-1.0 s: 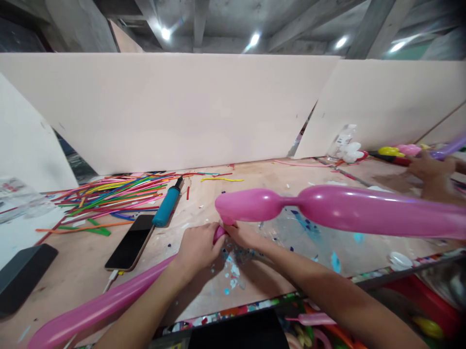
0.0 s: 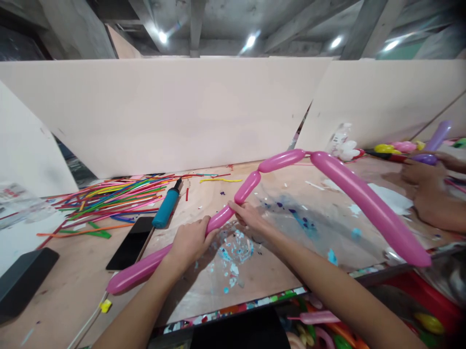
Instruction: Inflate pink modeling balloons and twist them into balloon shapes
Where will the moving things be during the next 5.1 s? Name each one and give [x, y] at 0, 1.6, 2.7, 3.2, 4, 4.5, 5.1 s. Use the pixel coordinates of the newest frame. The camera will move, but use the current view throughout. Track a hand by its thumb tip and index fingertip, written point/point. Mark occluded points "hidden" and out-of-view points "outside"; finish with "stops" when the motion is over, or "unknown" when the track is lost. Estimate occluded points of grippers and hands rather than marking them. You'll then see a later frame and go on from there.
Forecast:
long pink modeling balloon: [249, 185] [264, 187] [259, 182] [252, 168] [261, 189] [267, 182] [263, 181]
left hand: [217, 229]/[210, 222] [221, 230]/[212, 224] [225, 233]/[218, 229] [215, 234]/[207, 226] [219, 225]/[215, 216] [222, 230]/[221, 216] [225, 232]/[225, 220]
right hand: [229, 201]/[239, 216] [224, 208]/[233, 221] [216, 218]/[222, 232] [232, 208]/[234, 215] [226, 209]/[227, 218] [225, 211]/[216, 224] [222, 210]/[216, 225]

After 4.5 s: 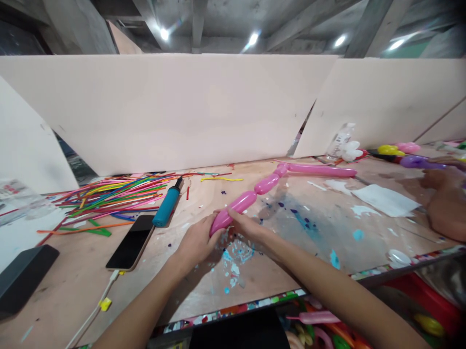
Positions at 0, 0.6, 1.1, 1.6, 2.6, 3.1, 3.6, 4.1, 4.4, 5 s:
long pink modeling balloon: [269, 181] [265, 181] [265, 172] [264, 164] [244, 193] [222, 165] [208, 144] [226, 180] [221, 191] [214, 169]
left hand: [223, 229]/[222, 215] [226, 232]/[226, 219] [228, 233]/[227, 228] [222, 226]/[220, 219] [182, 201]/[183, 208] [80, 186]/[91, 191] [109, 148]/[106, 159] [198, 163]/[191, 157] [194, 158]/[194, 157] [183, 156]/[186, 158]
right hand: [226, 210]/[217, 224] [223, 210]/[217, 225] [220, 212]/[224, 229] [222, 215]/[213, 218] [262, 184]/[260, 189] [295, 174]/[289, 176] [294, 149]/[280, 151] [275, 137]/[266, 141] [256, 146]/[252, 142] [281, 129]/[265, 137]

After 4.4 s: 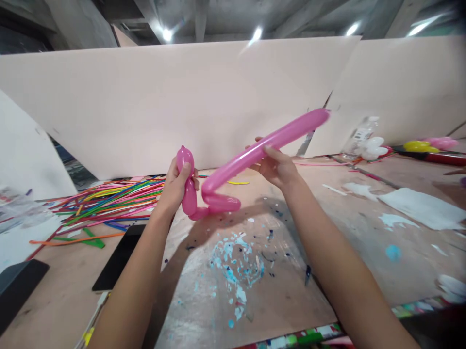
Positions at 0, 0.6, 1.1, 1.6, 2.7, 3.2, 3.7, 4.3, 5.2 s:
long pink modeling balloon: [222, 202] [214, 175] [212, 197] [220, 196] [204, 195] [218, 207] [228, 196] [229, 192] [237, 190]
left hand: [190, 163]/[191, 161] [177, 161]/[181, 163] [194, 169]/[200, 183] [211, 176]/[210, 169] [211, 176]/[211, 166] [234, 201]/[231, 192] [239, 198]/[232, 198] [226, 196]/[223, 188] [237, 210]/[232, 209]
right hand: [264, 147]/[259, 142] [296, 125]/[274, 135] [279, 130]/[250, 137] [221, 168]/[221, 172] [229, 165]/[236, 151] [251, 143]/[247, 155] [248, 153]/[253, 167] [230, 155]/[228, 159] [236, 154]/[236, 172]

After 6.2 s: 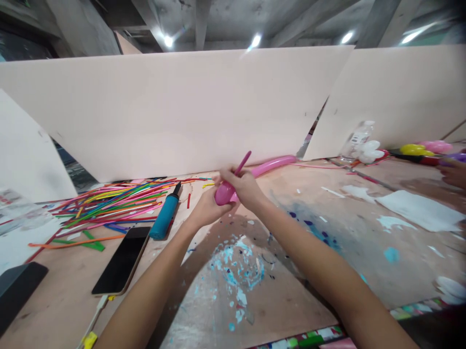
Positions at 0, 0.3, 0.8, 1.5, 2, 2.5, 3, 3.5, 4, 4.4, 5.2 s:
long pink modeling balloon: [227, 194] [250, 181] [259, 181] [263, 179] [281, 201] [277, 208] [276, 209] [275, 214] [271, 219] [277, 225] [277, 215]
left hand: [234, 204]/[232, 197] [236, 202]/[235, 189] [234, 202]/[235, 194] [240, 212]/[241, 206] [176, 166]/[176, 171] [166, 172]/[164, 192] [176, 170]/[174, 181] [181, 171]/[180, 180] [202, 176]/[197, 189] [208, 175]/[202, 188] [178, 169]/[176, 179]
right hand: [220, 168]/[225, 177] [215, 182]/[217, 187] [234, 176]/[223, 180] [231, 166]/[239, 191] [220, 202]/[216, 187] [214, 208]/[212, 196] [217, 201]/[216, 199] [217, 203]/[219, 207] [217, 206]/[217, 209] [216, 210]/[215, 212] [202, 205]/[215, 210]

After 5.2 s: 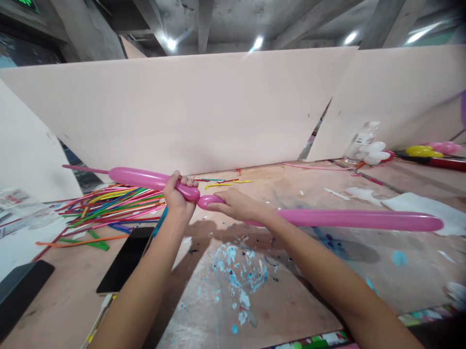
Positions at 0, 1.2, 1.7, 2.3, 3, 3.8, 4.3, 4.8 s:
long pink modeling balloon: [280, 216] [281, 226] [259, 226] [255, 214] [277, 222] [282, 231] stops
left hand: [181, 171]/[179, 180] [211, 181]/[206, 194] [192, 172]/[187, 185] [152, 164]/[154, 169] [166, 166]/[166, 171] [178, 169]/[176, 174] [202, 177]/[200, 181] [216, 182]/[218, 186]
right hand: [205, 206]/[217, 211] [211, 200]/[214, 207] [210, 209]/[214, 205] [211, 204]/[224, 210] [201, 213]/[207, 214] [201, 208]/[204, 211] [206, 197]/[218, 208] [214, 197]/[219, 208]

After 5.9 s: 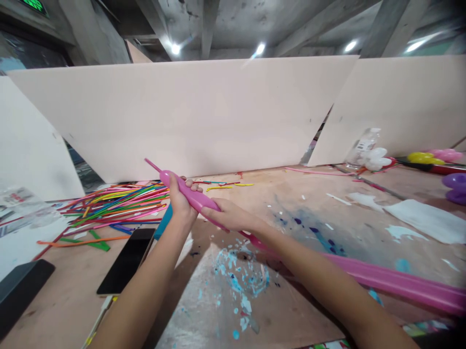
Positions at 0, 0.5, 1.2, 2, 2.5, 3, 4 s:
long pink modeling balloon: [258, 241] [256, 244] [255, 247] [267, 237] [262, 238] [286, 241] [262, 256]
left hand: [175, 170]/[184, 180] [181, 173]/[188, 186] [204, 178]/[208, 196] [148, 165]/[163, 174] [140, 166]/[154, 174] [209, 176]/[203, 194] [175, 162]/[185, 176]
right hand: [201, 208]/[206, 217] [206, 206]/[207, 215] [209, 203]/[213, 212] [210, 212]/[219, 219] [208, 207]/[216, 217] [209, 205]/[211, 216] [208, 203]/[215, 222]

